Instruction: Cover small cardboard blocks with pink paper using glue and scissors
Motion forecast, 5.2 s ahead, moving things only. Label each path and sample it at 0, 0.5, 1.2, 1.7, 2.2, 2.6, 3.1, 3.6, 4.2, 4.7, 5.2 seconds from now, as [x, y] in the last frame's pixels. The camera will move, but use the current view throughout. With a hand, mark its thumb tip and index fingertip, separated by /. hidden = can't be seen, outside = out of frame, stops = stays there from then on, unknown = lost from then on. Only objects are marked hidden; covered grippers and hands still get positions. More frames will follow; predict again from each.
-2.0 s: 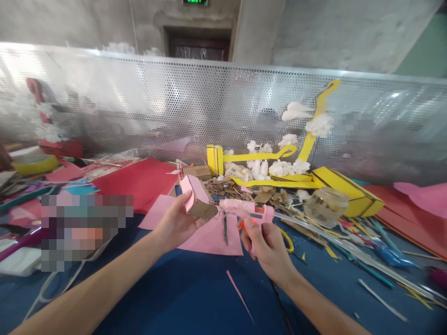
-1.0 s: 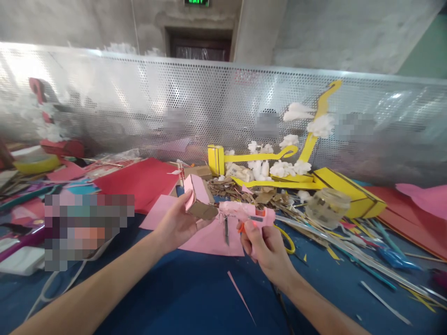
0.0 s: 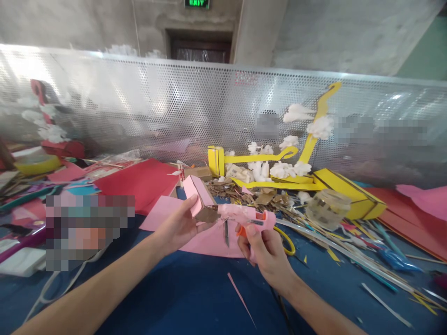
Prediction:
pink paper-covered cardboard block: [200, 199] [200, 199] [200, 199] [199, 198] [198, 197] [198, 199] [202, 202] [202, 203] [203, 205] [205, 207] [208, 210]
pink hot glue gun: [249, 219] [249, 219] [249, 218] [249, 217] [250, 214] [262, 209] [253, 211] [252, 211] [251, 213] stops
left hand: [200, 196]/[209, 196] [201, 198]/[210, 196] [199, 195]/[208, 194] [197, 193]/[206, 195] [195, 191]/[205, 191] [201, 198]/[207, 196] [208, 206]/[211, 199] [209, 206]/[211, 196] [210, 210]/[210, 194] [215, 213]/[215, 196] [218, 215]/[218, 196]
right hand: [246, 223]/[250, 258] [244, 224]/[252, 260] [243, 224]/[251, 258] [241, 223]/[251, 257] [243, 219]/[251, 253] [259, 212]/[253, 244] [249, 216]/[246, 248] [247, 217]/[245, 251] [245, 219]/[246, 254] [245, 218]/[241, 254] [243, 220]/[240, 256]

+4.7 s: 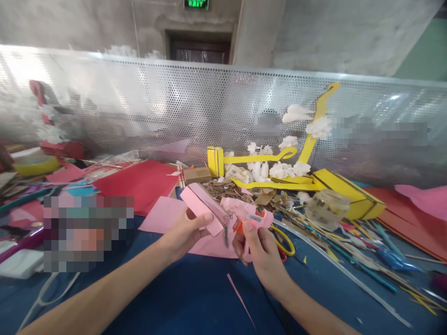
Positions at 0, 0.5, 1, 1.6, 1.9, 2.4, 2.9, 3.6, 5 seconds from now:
pink paper-covered cardboard block: [205, 208] [208, 211] [209, 211] [204, 205] [204, 206] [200, 205] [198, 203] [189, 196] [188, 195]
pink hot glue gun: [249, 215] [248, 216] [254, 211] [259, 210] [261, 209] [252, 213] [252, 217] stops
left hand: [214, 214]/[214, 197] [217, 216]/[218, 197] [218, 216]/[218, 204] [211, 208]/[209, 201] [212, 209]/[211, 202] [209, 208]/[210, 192] [208, 204]/[208, 200] [199, 197]/[200, 193] [200, 200]/[198, 184]
right hand: [245, 219]/[241, 255] [242, 221]/[240, 257] [254, 215]/[246, 251] [246, 216]/[252, 240] [245, 214]/[253, 236] [239, 219]/[242, 245] [236, 226]/[244, 247] [244, 225]/[254, 252] [241, 228]/[253, 254]

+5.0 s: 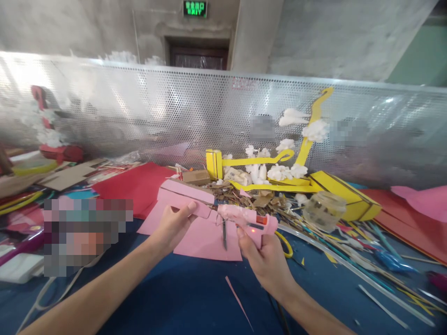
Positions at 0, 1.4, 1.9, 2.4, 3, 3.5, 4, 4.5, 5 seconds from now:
pink paper-covered cardboard block: [186, 197] [185, 197] [185, 196] [182, 195] [193, 203] [197, 205] stops
pink hot glue gun: [251, 221] [252, 219] [251, 219] [251, 216] [252, 213] [247, 214] [250, 212] [246, 213] [250, 210]
left hand: [198, 202]/[197, 186] [195, 199]/[193, 186] [194, 198]/[193, 190] [195, 199]/[191, 187] [204, 205]/[198, 201] [208, 209]/[204, 204] [207, 207]/[204, 199] [209, 208]/[206, 201] [209, 207]/[209, 201]

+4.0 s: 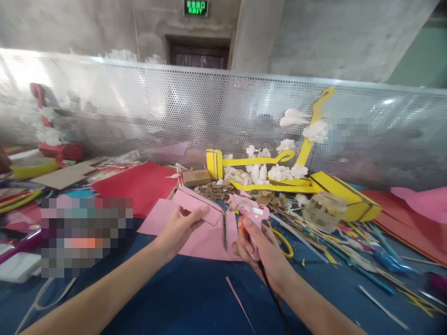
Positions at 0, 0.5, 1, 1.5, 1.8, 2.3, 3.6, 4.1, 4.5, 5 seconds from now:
pink paper-covered cardboard block: [198, 205] [199, 207] [199, 206] [199, 206] [199, 206] [211, 222] [201, 234] [201, 231] [203, 229] [204, 226]
pink hot glue gun: [251, 212] [247, 214] [251, 211] [251, 211] [250, 211] [259, 208] [257, 218] stops
left hand: [208, 207]/[204, 199] [210, 208]/[207, 200] [210, 207]/[210, 201] [209, 207]/[209, 195] [209, 208]/[209, 194] [215, 217]/[218, 214] [202, 202]/[223, 230] [203, 203]/[217, 223] [208, 206]/[216, 202] [208, 210]/[210, 199]
right hand: [243, 216]/[243, 235] [238, 218]/[242, 239] [245, 216]/[242, 233] [244, 218]/[245, 237] [243, 218]/[243, 235] [253, 211]/[249, 224] [244, 224]/[239, 233] [239, 228]/[250, 253] [241, 227]/[253, 255] [242, 225]/[255, 251]

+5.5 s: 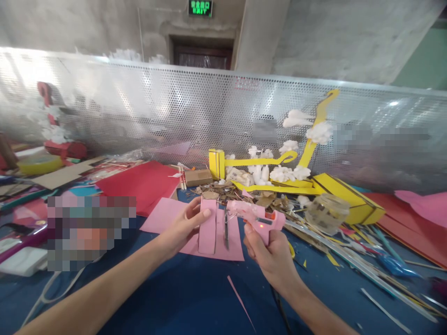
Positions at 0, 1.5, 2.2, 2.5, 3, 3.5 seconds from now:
pink paper-covered cardboard block: [207, 226] [208, 211] [209, 208] [209, 208] [209, 212] [209, 213]
left hand: [212, 209]/[213, 200] [211, 215]/[208, 190] [212, 217]/[206, 188] stops
right hand: [245, 225]/[257, 252] [243, 228]/[251, 253] [242, 229]/[251, 259] stops

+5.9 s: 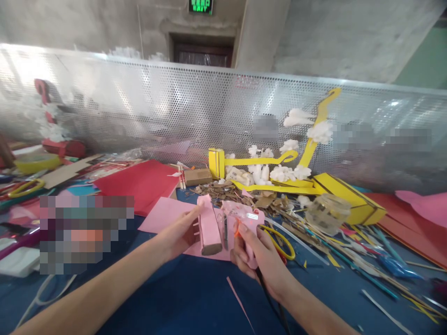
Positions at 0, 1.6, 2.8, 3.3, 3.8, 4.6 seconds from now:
pink paper-covered cardboard block: hidden [213, 218] hidden [215, 245] [214, 246] [214, 239]
right hand: [239, 222]/[244, 253] [241, 221]/[242, 248] [242, 218]/[245, 248] [245, 219]/[245, 253] stops

